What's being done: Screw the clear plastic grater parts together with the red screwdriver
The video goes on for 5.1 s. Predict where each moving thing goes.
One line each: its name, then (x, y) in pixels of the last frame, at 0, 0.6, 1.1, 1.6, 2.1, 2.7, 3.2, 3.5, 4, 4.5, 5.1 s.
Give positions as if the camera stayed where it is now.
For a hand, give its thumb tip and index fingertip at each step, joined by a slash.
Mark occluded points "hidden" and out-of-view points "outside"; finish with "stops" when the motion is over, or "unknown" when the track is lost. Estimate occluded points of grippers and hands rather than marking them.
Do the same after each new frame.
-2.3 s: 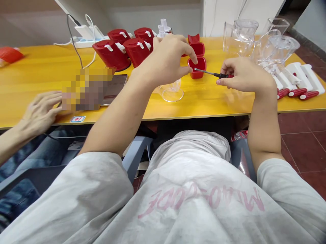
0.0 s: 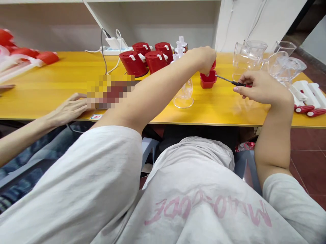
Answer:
red and black screwdriver: (235, 83) (230, 86) (222, 93) (222, 95) (222, 93) (213, 96) (207, 100) (209, 101) (210, 99) stops
clear plastic grater end cap: (185, 89) (185, 86) (189, 85) (190, 84) (190, 84) (189, 87) (190, 87) (191, 86) (191, 85) stops
left hand: (212, 72)/(212, 69) (190, 90)/(190, 74) (190, 91)/(190, 75) (187, 94)/(189, 74) (189, 96)/(190, 74) (184, 103)/(191, 76) (184, 102)/(192, 76) (186, 102)/(191, 75) (186, 101)/(191, 76) (187, 100)/(190, 74) (188, 100)/(191, 73)
right hand: (229, 91)/(241, 90) (227, 93)/(235, 95) (221, 98)/(228, 101) (222, 100)/(225, 101) (222, 99)/(225, 100) (213, 100)/(216, 103) (209, 104)/(215, 109) (210, 105)/(213, 105) (210, 105)/(214, 107) (209, 102)/(217, 107) (210, 101)/(213, 107)

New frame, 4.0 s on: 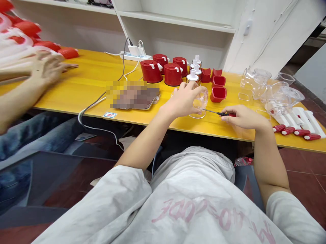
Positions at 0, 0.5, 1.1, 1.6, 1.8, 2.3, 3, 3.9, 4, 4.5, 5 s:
left hand: (198, 112)/(205, 91) (199, 111)/(205, 89) (200, 112)/(206, 88) (199, 112)/(206, 89) (200, 112)/(206, 89) (201, 115)/(207, 92) (205, 116)/(205, 94) (202, 117)/(204, 95) (203, 117)/(205, 95) (201, 115)/(205, 93) (201, 115)/(205, 93)
right hand: (220, 119)/(223, 120) (221, 116)/(227, 121) (222, 115)/(222, 120) (224, 114)/(220, 116) (221, 115)/(227, 122) (219, 118)/(227, 123) (215, 115)/(230, 117) (218, 116)/(223, 125) (219, 116)/(220, 122) (225, 106)/(224, 103) (222, 106)/(233, 114)

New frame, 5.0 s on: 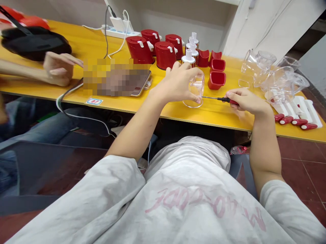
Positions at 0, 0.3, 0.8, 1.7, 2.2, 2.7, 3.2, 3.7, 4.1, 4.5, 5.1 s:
right hand: (220, 93)/(231, 102) (220, 97)/(224, 99) (223, 94)/(225, 106) (223, 99)/(228, 106) (229, 97)/(231, 105) (226, 101)/(224, 98) (225, 103)/(223, 98) (226, 104)/(228, 102) (227, 99)/(231, 108) (225, 103)/(225, 100) (225, 104)/(226, 100)

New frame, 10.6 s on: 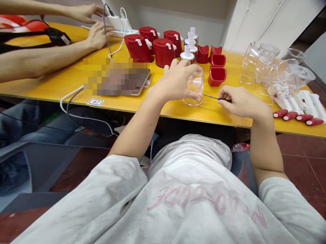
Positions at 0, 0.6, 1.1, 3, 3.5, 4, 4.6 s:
red and black screwdriver: (220, 99) (220, 97) (235, 82) (220, 92) (213, 76) (209, 78) (223, 84)
clear plastic grater end cap: (199, 82) (199, 82) (199, 81) (197, 82) (199, 82) (204, 86) (215, 84)
left hand: (198, 101)/(202, 74) (198, 100)/(202, 76) (199, 101)/(203, 75) (199, 100)/(203, 75) (204, 98)/(205, 76) (201, 98)/(205, 76) (197, 96)/(199, 73)
right hand: (219, 103)/(219, 102) (217, 103)/(220, 105) (231, 87)/(229, 91) (218, 96)/(213, 101) (222, 79)/(221, 84) (210, 85)/(220, 80) (220, 86)/(217, 88)

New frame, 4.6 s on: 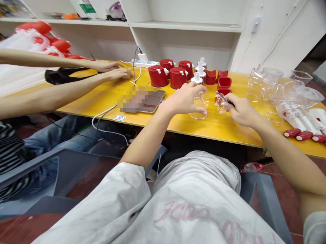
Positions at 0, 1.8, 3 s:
red and black screwdriver: (229, 103) (250, 95) (248, 111)
clear plastic grater body: (199, 104) (181, 85) (162, 83)
clear plastic grater end cap: (221, 103) (240, 106) (182, 81)
left hand: (204, 114)/(206, 94) (188, 93)/(189, 71) (188, 78)/(185, 77)
right hand: (226, 105)/(223, 106) (243, 101)/(240, 103) (240, 115)/(243, 119)

